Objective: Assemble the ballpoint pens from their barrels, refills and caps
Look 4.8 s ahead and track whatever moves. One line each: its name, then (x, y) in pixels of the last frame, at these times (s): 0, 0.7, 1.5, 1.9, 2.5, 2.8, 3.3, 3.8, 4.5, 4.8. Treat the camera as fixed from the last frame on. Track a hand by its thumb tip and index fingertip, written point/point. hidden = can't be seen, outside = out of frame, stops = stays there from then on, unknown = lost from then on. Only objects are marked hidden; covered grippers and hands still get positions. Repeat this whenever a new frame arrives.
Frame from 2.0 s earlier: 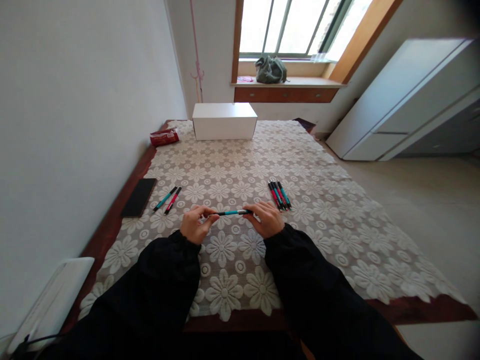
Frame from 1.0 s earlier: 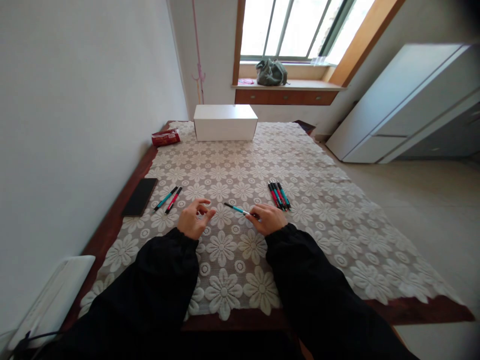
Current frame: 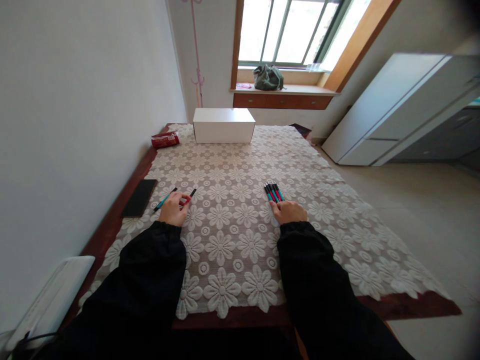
red pen barrel: (189, 198) (233, 238) (234, 230) (233, 232) (234, 232) (234, 231) stops
black pen grip cap: hidden (227, 218) (222, 229) (221, 231) (225, 233) (226, 231) stops
left hand: (187, 205)/(190, 202) (233, 235)/(225, 230) (227, 233)/(226, 230) (226, 233)/(226, 231) (225, 232)/(223, 238) (224, 227)/(221, 239) (225, 227)/(222, 236) (226, 229)/(224, 232) (226, 229)/(224, 231) (223, 225)/(219, 234)
right hand: (270, 204)/(275, 214) (228, 228)/(230, 232) (231, 230)/(231, 233) (229, 232)/(231, 234) (229, 233)/(231, 235) (229, 234)/(230, 233) (229, 233)/(229, 232) (230, 229)/(229, 230) stops

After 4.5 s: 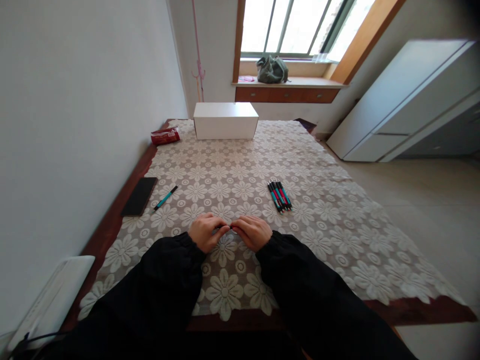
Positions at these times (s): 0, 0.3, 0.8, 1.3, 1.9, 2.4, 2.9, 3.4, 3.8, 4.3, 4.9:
red pen barrel: (235, 228) (237, 228) (245, 219) (246, 215) (264, 212) stops
black pen grip cap: (223, 227) (227, 228) (219, 219) (222, 221) (221, 221) (220, 220) (218, 219) (217, 217) stops
left hand: (228, 229)/(226, 231) (225, 224)/(221, 234) (218, 221)/(224, 218) (223, 225)/(228, 223) (220, 223)/(226, 222) (218, 221)/(225, 219) (218, 222)/(224, 219) (216, 220)/(222, 219) (217, 221)/(223, 220) (219, 221)/(221, 215) (217, 221)/(216, 207)
right hand: (233, 229)/(230, 228) (234, 228)/(232, 228) (244, 218)/(241, 219) (244, 219)/(238, 216) (241, 221)/(240, 224) (243, 220)/(242, 223) (243, 220)/(241, 223) (243, 221)/(241, 223) (243, 221)/(241, 223) (242, 222)/(240, 224) (237, 227)/(236, 229)

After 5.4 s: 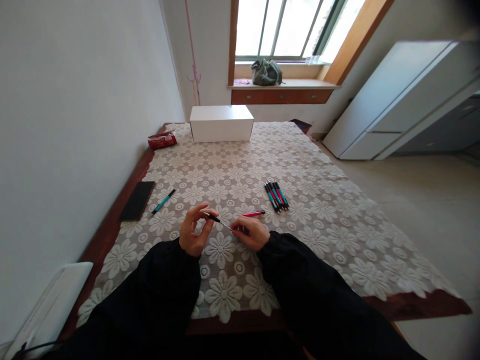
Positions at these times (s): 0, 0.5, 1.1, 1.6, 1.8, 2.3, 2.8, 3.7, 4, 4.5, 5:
left hand: (212, 222)/(207, 205) (213, 217)/(209, 211) (213, 218)/(214, 216) (220, 226)/(220, 227) (219, 226)/(219, 226) (219, 227)/(219, 227) (216, 222)/(218, 222) (213, 223)/(218, 220) (213, 223)/(217, 222) (216, 222)/(218, 223) (218, 225)/(221, 224)
right hand: (233, 232)/(233, 233) (235, 227)/(233, 229) (239, 226)/(236, 229) (239, 226)/(236, 228) (242, 224)/(240, 225) (244, 222)/(243, 223) (255, 214)/(253, 214) (259, 211)/(254, 211) (261, 209)/(257, 209) (261, 211)/(256, 212) (256, 214)/(252, 214)

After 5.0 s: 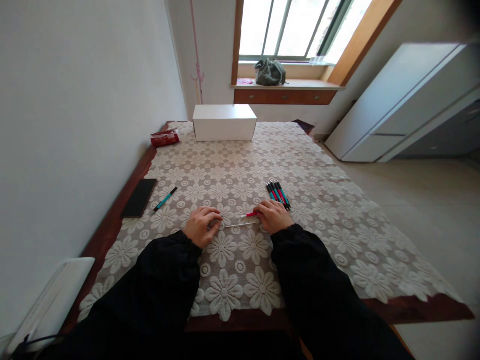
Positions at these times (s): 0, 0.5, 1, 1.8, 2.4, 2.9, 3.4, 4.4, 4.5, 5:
red pen barrel: (253, 214) (247, 217) (240, 219) (255, 207) (255, 207) (261, 205) (259, 206) (252, 211) stops
thin white pen refill: (240, 225) (240, 225) (240, 225) (240, 225) (240, 225) (240, 225) (240, 225) (237, 227) (237, 226) (233, 216)
left hand: (219, 223)/(222, 223) (226, 234)/(230, 222) (229, 238)/(233, 222) (222, 227)/(227, 217) (223, 226)/(227, 221) (222, 226)/(227, 221) (222, 233)/(225, 226) (224, 227)/(226, 226) (226, 229)/(227, 227) (220, 219)/(221, 219)
right hand: (258, 213)/(254, 214) (250, 216)/(246, 218) (244, 220)/(239, 220) (255, 210)/(254, 206) (257, 208)/(260, 196) (261, 206)/(268, 197) (259, 207)/(262, 198) (252, 215)/(249, 211) stops

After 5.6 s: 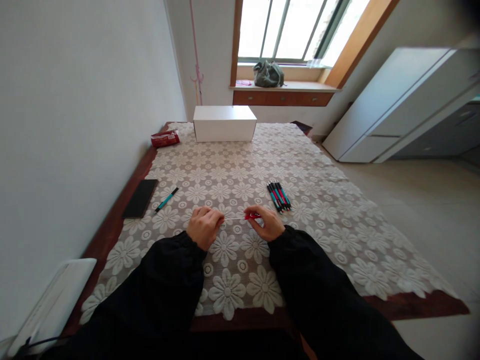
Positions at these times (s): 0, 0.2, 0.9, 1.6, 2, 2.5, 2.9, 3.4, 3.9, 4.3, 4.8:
red pen barrel: (252, 216) (251, 216) (244, 220) (241, 221) (243, 219) (242, 222) (248, 220) stops
right hand: (249, 220)/(244, 215) (249, 220)/(244, 214) (241, 223)/(235, 219) (242, 221)/(236, 219) (242, 221)/(237, 218) (241, 222)/(237, 224) (239, 225)/(233, 227) (234, 227)/(232, 233) (235, 228)/(230, 229) (241, 221)/(239, 227) (241, 223)/(239, 228)

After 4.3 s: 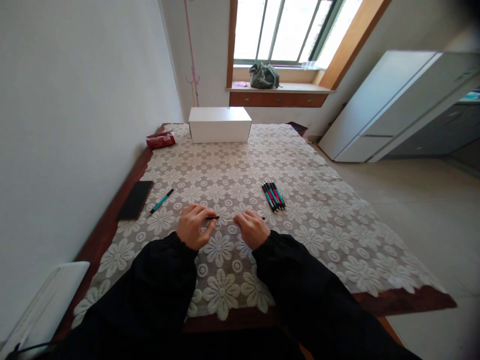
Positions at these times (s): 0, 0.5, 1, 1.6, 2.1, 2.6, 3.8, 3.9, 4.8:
red pen barrel: (243, 220) (242, 222) (243, 222) (238, 224) (242, 220) (241, 220) (235, 227) stops
black pen grip cap: (214, 217) (216, 218) (215, 218) (214, 217) (214, 214) (217, 216) (223, 224) stops
left hand: (215, 221)/(217, 220) (218, 224)/(218, 224) (218, 223)/(219, 224) (214, 218)/(217, 211) (212, 216)/(215, 214) (215, 217)/(219, 215) (225, 228)/(223, 225) stops
right hand: (236, 221)/(234, 227) (236, 223)/(234, 228) (236, 222)/(234, 228) (233, 221)/(233, 226) (238, 218)/(237, 222) (238, 218)/(236, 223) (232, 230)/(227, 224) stops

